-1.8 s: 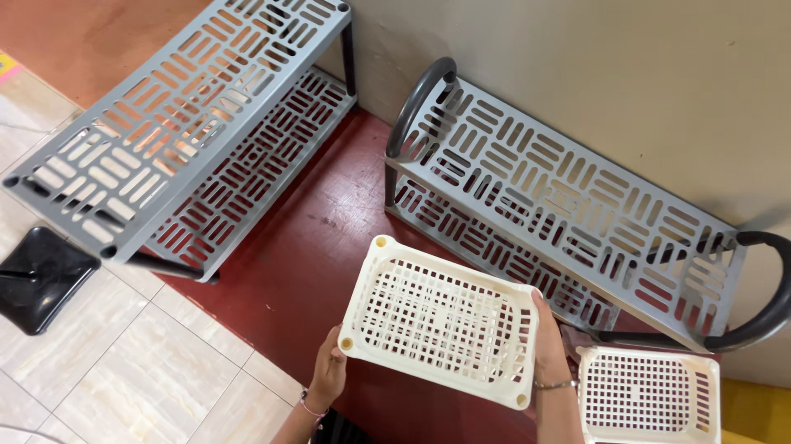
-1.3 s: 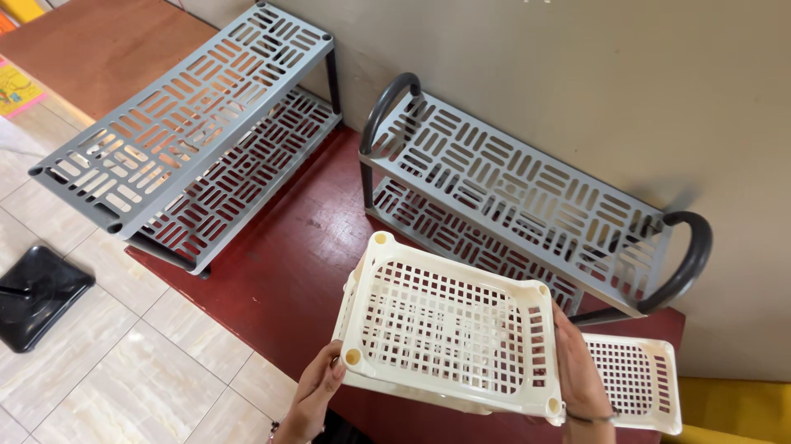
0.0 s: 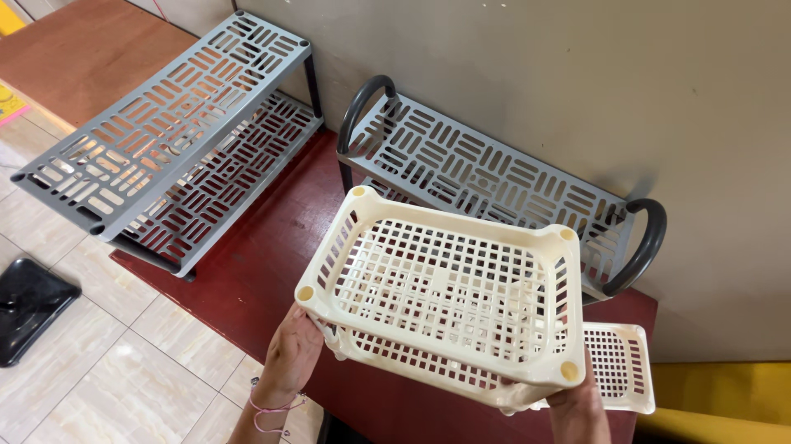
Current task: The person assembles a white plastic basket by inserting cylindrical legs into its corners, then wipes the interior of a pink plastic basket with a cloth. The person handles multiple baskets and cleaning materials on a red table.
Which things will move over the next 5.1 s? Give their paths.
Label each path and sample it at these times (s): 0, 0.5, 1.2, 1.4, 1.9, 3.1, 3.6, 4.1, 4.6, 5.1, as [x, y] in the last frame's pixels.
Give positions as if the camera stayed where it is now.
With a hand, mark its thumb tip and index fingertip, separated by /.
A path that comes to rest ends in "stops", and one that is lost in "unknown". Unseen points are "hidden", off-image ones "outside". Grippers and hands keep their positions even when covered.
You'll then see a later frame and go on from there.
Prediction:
two-tier white basket rack: [442, 294] [445, 301] [431, 317] [432, 313] [406, 287] [362, 263] stops
white cylindrical leg: hidden hidden hidden hidden hidden [451, 347] [475, 362] [438, 328] [432, 319] [431, 318]
left hand: [297, 309]/[328, 281] [296, 326]/[326, 296] [279, 347]/[310, 315] [281, 342]/[309, 311] [272, 301]/[304, 282] [381, 290]/[391, 264] [383, 286]/[391, 261] [384, 283]/[390, 260] [445, 337]/[444, 304] [453, 312]/[439, 329]
right hand: [592, 379]/[565, 327] [590, 381]/[581, 329] [542, 364]/[545, 330] [552, 384]/[551, 328] [483, 369]/[507, 320] [439, 362]/[452, 369] [457, 351]/[466, 343] [419, 329]/[435, 320] [416, 331]/[425, 325] [423, 345]/[450, 309]

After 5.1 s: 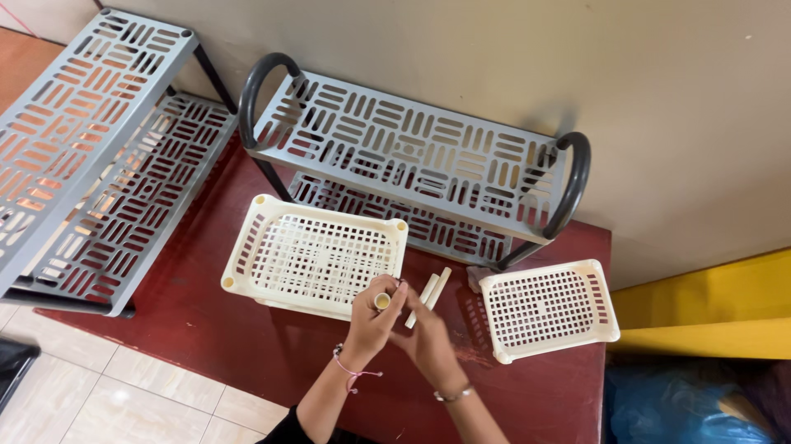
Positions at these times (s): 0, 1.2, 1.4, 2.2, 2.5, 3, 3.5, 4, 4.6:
two-tier white basket rack: [316, 260] [329, 242] [335, 240] [335, 239] [331, 239] [333, 242] [333, 245] [329, 248] [330, 251]
white cylindrical leg: [383, 302] [385, 298] [388, 297] [391, 289] [389, 287] [381, 303] [385, 303] [381, 307] [383, 312]
left hand: [404, 290]/[395, 311] [400, 302]/[400, 311] [404, 296]/[398, 314] [413, 313]/[390, 314] [397, 295]/[396, 296] [403, 306]/[382, 326] [407, 315]/[388, 325] [399, 304]/[402, 313] [407, 314]/[397, 313]
right hand: [389, 327]/[408, 285] [388, 319]/[388, 311] [387, 318]/[387, 312] [389, 318]/[389, 311] [387, 316]/[387, 314] [386, 322]/[384, 308] [386, 321]/[389, 314] [379, 325]/[389, 294] [434, 294]/[437, 283]

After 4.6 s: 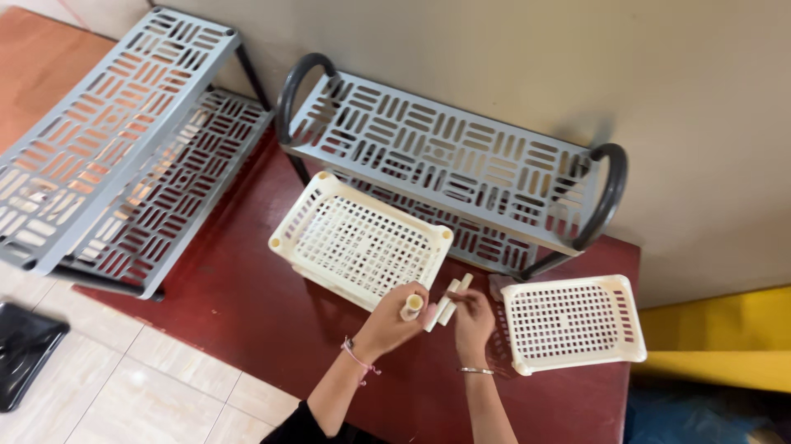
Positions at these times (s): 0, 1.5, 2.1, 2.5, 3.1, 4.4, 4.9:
two-tier white basket rack: [362, 244] [353, 244] [359, 253] [361, 248] [363, 259] stops
white cylindrical leg: [413, 306] hidden [426, 268] [426, 268] [443, 305] [447, 310] [447, 312]
white cylindrical leg: [441, 305] [345, 259] [295, 195] [310, 212] [279, 187] [287, 191] [290, 192]
left hand: [433, 312]/[423, 310] [339, 241]/[340, 225] [301, 189]/[299, 187] [322, 191]/[315, 198] [299, 177]/[292, 194] [304, 178]/[304, 197] [313, 198]/[304, 205]
right hand: [457, 297]/[461, 286] [364, 260]/[386, 225] [481, 274]/[451, 287] [433, 322]/[446, 285] [430, 299]/[434, 320] [438, 303]/[435, 323] [440, 304]/[436, 322]

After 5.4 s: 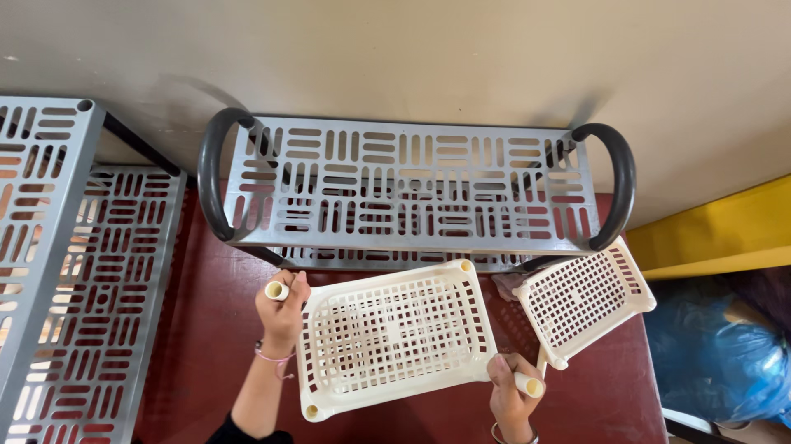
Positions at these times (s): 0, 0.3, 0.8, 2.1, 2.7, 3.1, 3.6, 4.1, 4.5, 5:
white cylindrical leg: [528, 385] [527, 384] [529, 381] [504, 371] [504, 371] [504, 371] hidden hidden hidden hidden
white cylindrical leg: [543, 363] [543, 363] [543, 363] hidden [532, 375] [496, 423] [328, 428] outside [299, 435] [289, 438]
left hand: [300, 276]/[294, 298] [298, 271]/[299, 293] [314, 296]/[299, 297] [293, 311]/[245, 280] [369, 408]/[344, 400] outside/[501, 436] [342, 412]/[328, 402] [309, 432]/[294, 426] [302, 422]/[299, 414] [294, 424]/[297, 418]
right hand: [500, 359]/[500, 378] [504, 357]/[505, 379] [505, 358]/[506, 378] [511, 356]/[522, 337] [518, 397]/[530, 387] outside [510, 419]/[526, 408] [494, 355]/[514, 379] [499, 344]/[514, 375] [517, 344]/[507, 375]

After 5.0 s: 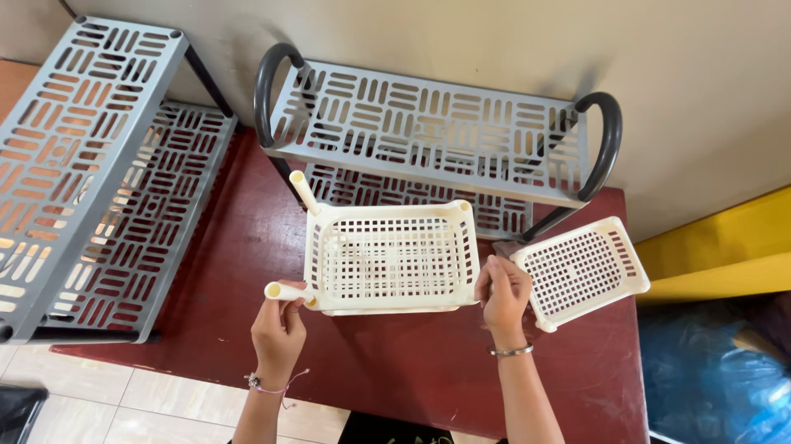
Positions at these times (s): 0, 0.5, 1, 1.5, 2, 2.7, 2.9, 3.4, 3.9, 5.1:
left hand: [293, 298]/[297, 290] [305, 296]/[305, 284] [304, 299]/[306, 287] [316, 288]/[316, 281] [327, 287]/[320, 299] [308, 273]/[313, 292] [318, 271]/[316, 290] [330, 287]/[311, 296] [307, 270]/[313, 286] [324, 289]/[305, 297]
right hand: [494, 256]/[482, 283] [499, 251]/[488, 271] [502, 252]/[494, 278] [502, 255]/[496, 281] [504, 254]/[495, 279] [506, 252]/[496, 278] [507, 252]/[497, 278] [505, 251]/[495, 277] [516, 246]/[500, 271] [501, 249]/[491, 280]

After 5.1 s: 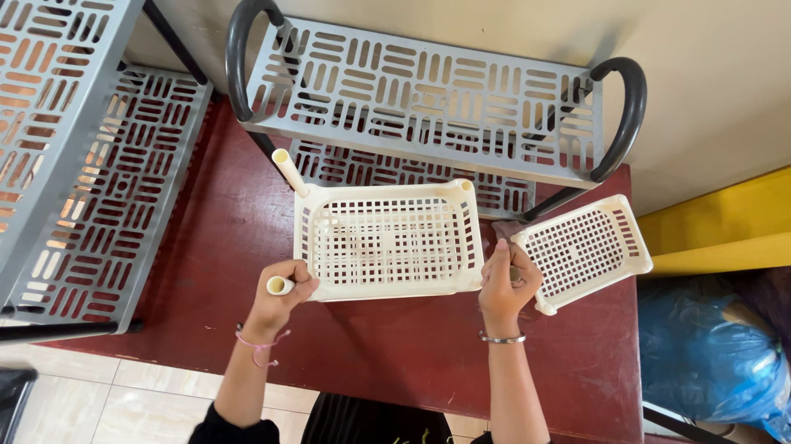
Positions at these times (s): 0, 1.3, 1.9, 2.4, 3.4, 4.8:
single white plastic basket: [582, 252] [582, 252] [636, 263] [602, 212] [402, 218] [418, 226]
left hand: [316, 282]/[296, 292] [298, 273]/[293, 292] [318, 278]/[266, 286] [434, 313]/[435, 264] [268, 201]/[310, 208] [298, 196]/[295, 170]
right hand: [506, 242]/[495, 275] [511, 277]/[541, 267] [561, 310]/[568, 303] [513, 331]/[520, 316] [520, 222]/[509, 219] [535, 222]/[522, 218]

